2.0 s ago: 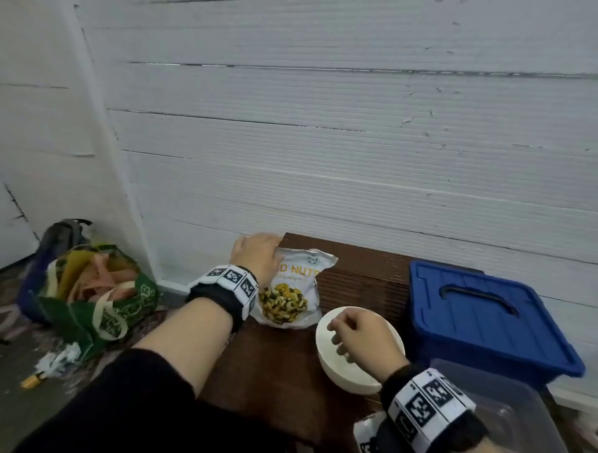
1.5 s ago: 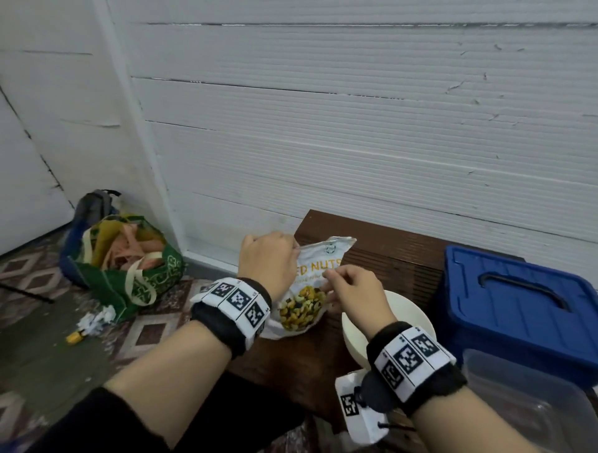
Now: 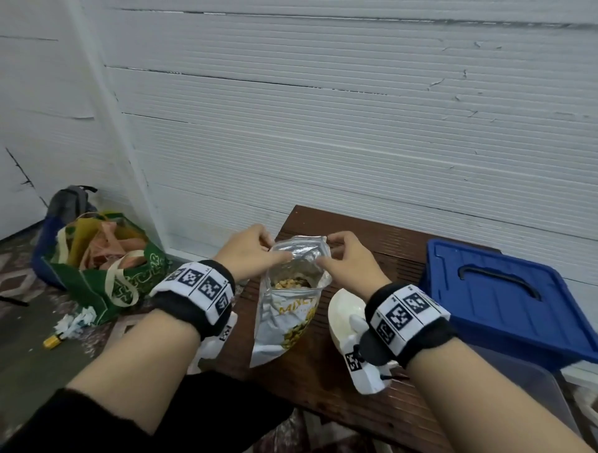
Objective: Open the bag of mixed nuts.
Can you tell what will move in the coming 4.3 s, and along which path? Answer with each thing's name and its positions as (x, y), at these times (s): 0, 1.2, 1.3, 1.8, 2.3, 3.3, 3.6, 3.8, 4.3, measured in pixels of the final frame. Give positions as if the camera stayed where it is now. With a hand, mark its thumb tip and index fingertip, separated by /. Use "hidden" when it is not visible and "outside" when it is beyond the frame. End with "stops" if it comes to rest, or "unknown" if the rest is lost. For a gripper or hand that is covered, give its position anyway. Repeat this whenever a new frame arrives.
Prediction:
foil bag of mixed nuts: (289, 299) (291, 287) (289, 287) (287, 289) (281, 291) (284, 291) (280, 289) (284, 284) (281, 281)
left hand: (290, 255)/(275, 249) (258, 246)/(264, 246) (269, 240)/(263, 252) (252, 248)/(260, 258) (266, 245)/(271, 244) (247, 267)/(253, 265) (240, 268)/(246, 260) (248, 262)/(244, 256) (248, 276)/(231, 254)
right hand: (315, 257)/(326, 242) (306, 249)/(324, 248) (307, 250)/(323, 254) (325, 265)/(334, 261) (310, 249)/(316, 229) (329, 278)/(329, 267) (320, 286)/(312, 268) (324, 274)/(329, 257) (318, 281)/(329, 259)

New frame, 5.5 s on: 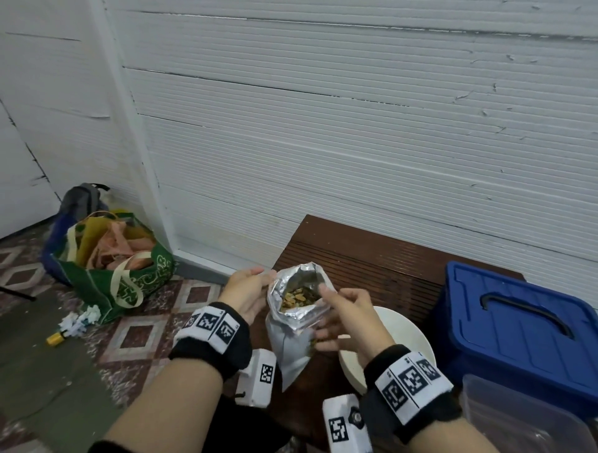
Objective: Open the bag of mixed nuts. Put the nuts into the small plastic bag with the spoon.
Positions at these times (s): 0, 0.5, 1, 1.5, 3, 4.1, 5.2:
foil bag of mixed nuts: (295, 318) (297, 317) (293, 324) (296, 323) (307, 321) (306, 326) (310, 332)
left hand: (275, 281)/(267, 274) (271, 281)/(255, 270) (284, 274)/(270, 277) (274, 284)/(266, 273) (280, 282)/(278, 276) (294, 318)/(301, 275) (319, 309)/(309, 283)
right hand: (319, 289)/(334, 295) (306, 260)/(303, 253) (317, 278)/(316, 268) (325, 281)/(335, 269) (333, 279)/(342, 276) (345, 302)/(317, 285) (336, 319)/(326, 285)

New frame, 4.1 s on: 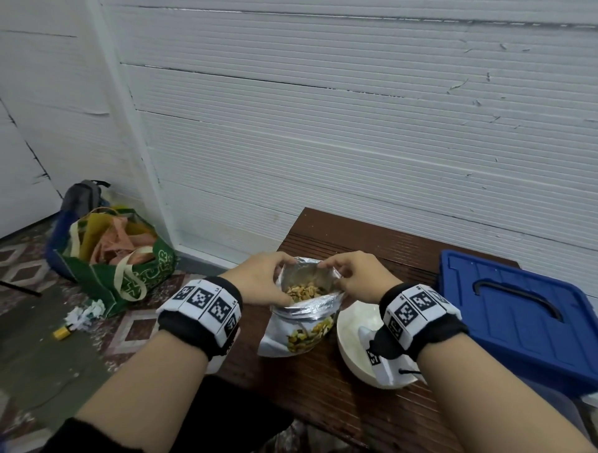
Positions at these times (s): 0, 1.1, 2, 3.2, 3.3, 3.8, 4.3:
foil bag of mixed nuts: (303, 311) (306, 316) (308, 321) (304, 322) (305, 322) (309, 327) (321, 336)
metal spoon: hidden (393, 354) (387, 350) (324, 295) (328, 292) (340, 290) (340, 290)
left hand: (290, 303)/(298, 263) (314, 294)/(305, 270) (305, 291)/(298, 260) (303, 290)/(301, 260) (303, 289)/(300, 258) (317, 277)/(311, 258) (417, 349)/(420, 337)
right hand: (340, 288)/(313, 272) (331, 304)/(321, 272) (402, 358)/(400, 347) (326, 286)/(340, 290) (325, 284)/(340, 283) (406, 288)/(397, 292) (474, 410)/(465, 414)

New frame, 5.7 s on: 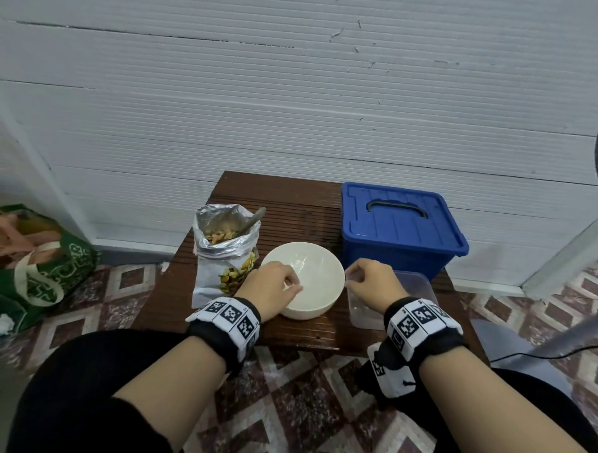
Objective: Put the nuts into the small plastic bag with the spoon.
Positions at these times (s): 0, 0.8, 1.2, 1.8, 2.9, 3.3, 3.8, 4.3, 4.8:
metal spoon: (249, 222) (249, 222) (249, 222) (249, 222) (249, 222) (249, 222) (249, 222) (249, 222) (238, 209)
small clear plastic bag: (322, 280) (307, 279) (306, 251) (309, 251) (318, 256) (318, 252) (301, 239) (209, 182) (212, 190)
left hand: (304, 286)/(299, 283) (302, 280)/(304, 286) (305, 255)/(288, 228) (297, 245)/(293, 225) (332, 270)/(323, 242) (332, 262)/(323, 238) (318, 256)/(309, 224) (234, 197)/(215, 173) (231, 206)/(219, 182)
right hand: (346, 284)/(344, 276) (314, 262)/(320, 242) (315, 252)/(317, 236) (328, 254)/(332, 233) (333, 237)/(341, 219) (329, 239)/(335, 226) (328, 211)/(318, 221) (266, 206)/(269, 205) (241, 205)/(242, 215)

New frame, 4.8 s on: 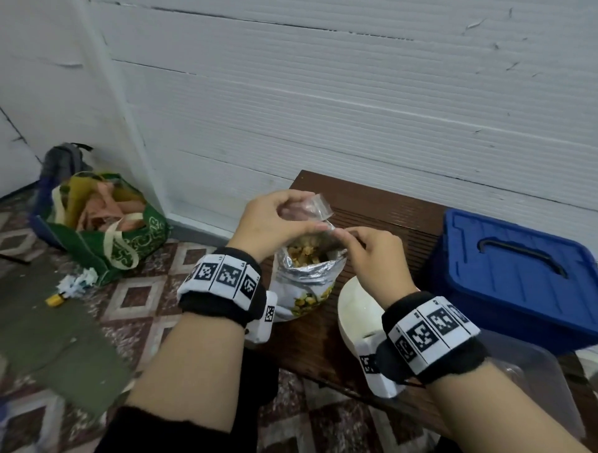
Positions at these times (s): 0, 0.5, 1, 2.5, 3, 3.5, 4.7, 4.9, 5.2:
metal spoon: (332, 234) (333, 242) (357, 235) (339, 225) (320, 240) (354, 245) (357, 220) (350, 209) (383, 202)
small clear plastic bag: (308, 208) (300, 226) (283, 231) (293, 222) (293, 224) (295, 224) (306, 237) (308, 227) (293, 215)
left hand: (328, 232)/(315, 199) (320, 248)/(311, 219) (303, 252)/(298, 221) (309, 235)/(299, 218) (312, 237)/(298, 218) (313, 235)/(302, 219) (330, 257)/(319, 226) (329, 239)/(321, 219) (310, 225)/(298, 212)
right hand: (338, 230)/(334, 240) (339, 227)/(333, 245) (402, 199)/(381, 216) (360, 200)/(347, 211) (330, 227)/(322, 242) (390, 211)/(369, 228) (397, 181)/(379, 199) (383, 178)/(368, 192) (451, 174)/(425, 190)

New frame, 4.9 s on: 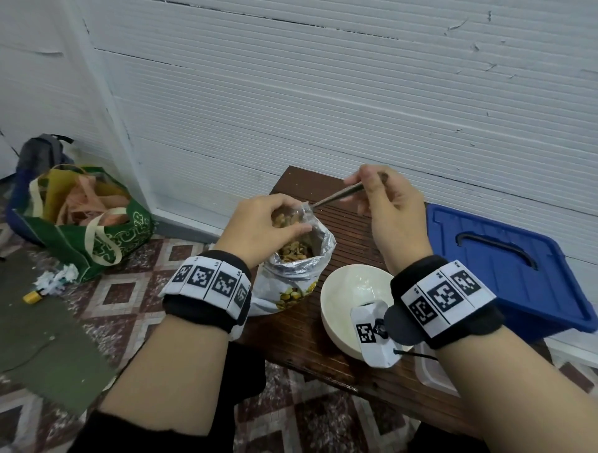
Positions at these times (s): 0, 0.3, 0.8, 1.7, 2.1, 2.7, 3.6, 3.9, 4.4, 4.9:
metal spoon: (332, 198) (364, 192) (304, 229) (361, 208) (344, 207) (359, 175) (326, 246) (335, 242) stops
small clear plastic bag: (292, 218) (277, 205) (279, 212) (281, 220) (290, 224) (278, 201) (289, 197) (304, 196) (392, 243) (451, 320)
left hand: (312, 229)/(305, 210) (294, 215)/(282, 203) (294, 221)/(284, 207) (297, 233)/(288, 210) (308, 243)/(300, 211) (295, 210)/(283, 199) (307, 210)/(295, 190) (321, 213)/(312, 184) (409, 255)/(405, 218) (394, 298)/(385, 267)
right hand: (364, 169)/(349, 182) (429, 165)/(404, 180) (312, 224)/(307, 237) (419, 172)/(393, 190) (389, 165)/(366, 186) (418, 142)/(393, 160) (340, 224)/(338, 233) (359, 212)/(356, 226) (416, 223)/(413, 249) (465, 293)/(469, 320)

